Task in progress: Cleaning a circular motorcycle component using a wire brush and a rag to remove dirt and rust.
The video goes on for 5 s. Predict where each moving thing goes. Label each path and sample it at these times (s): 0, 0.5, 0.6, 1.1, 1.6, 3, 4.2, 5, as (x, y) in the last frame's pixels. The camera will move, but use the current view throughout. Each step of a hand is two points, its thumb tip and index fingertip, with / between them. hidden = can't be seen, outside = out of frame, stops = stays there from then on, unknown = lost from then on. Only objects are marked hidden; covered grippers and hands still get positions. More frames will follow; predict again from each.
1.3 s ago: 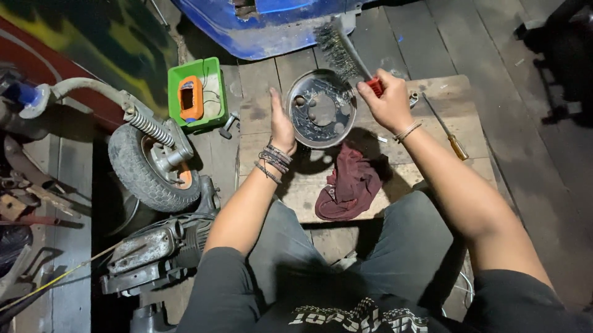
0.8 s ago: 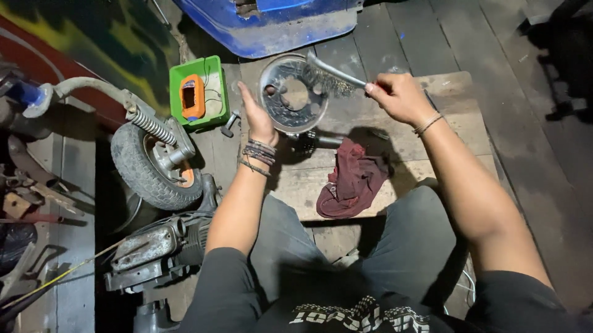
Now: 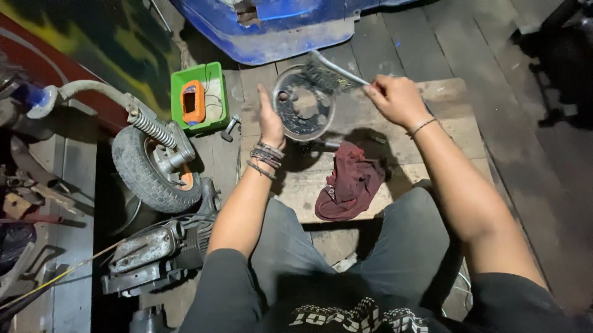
round metal brake backing plate: (303, 104) (319, 112) (326, 114) (317, 119) (315, 133) (341, 81) (361, 96) (334, 100)
wire brush with red handle: (347, 75) (355, 65) (346, 75) (361, 69) (395, 71) (388, 52) (428, 21) (344, 70)
left hand: (257, 78)/(291, 89) (278, 89)/(297, 88) (283, 92)/(298, 90) (266, 101)/(276, 86) (289, 105)/(290, 131) (368, 116)/(350, 90) (373, 151)/(360, 92) (328, 99)/(322, 105)
right hand: (364, 88)/(376, 95) (366, 88)/(380, 95) (358, 97)/(374, 100) (375, 94)/(387, 101) (400, 89)/(412, 102) (399, 80)/(408, 94) (391, 72)/(403, 69) (358, 99)/(369, 102)

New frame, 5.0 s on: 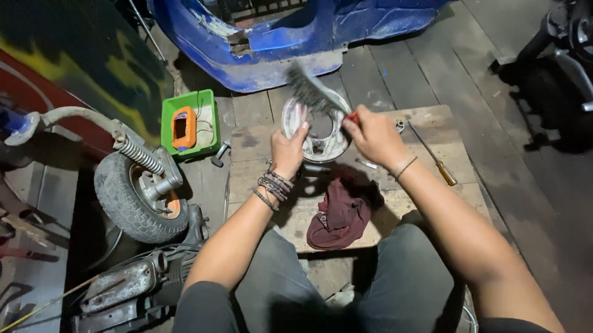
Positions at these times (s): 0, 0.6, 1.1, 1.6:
wire brush with red handle: (326, 96) (360, 77) (343, 85) (341, 92)
right hand: (340, 123)/(352, 126) (370, 108)/(381, 117) (353, 114)/(364, 120) (352, 120)/(361, 111)

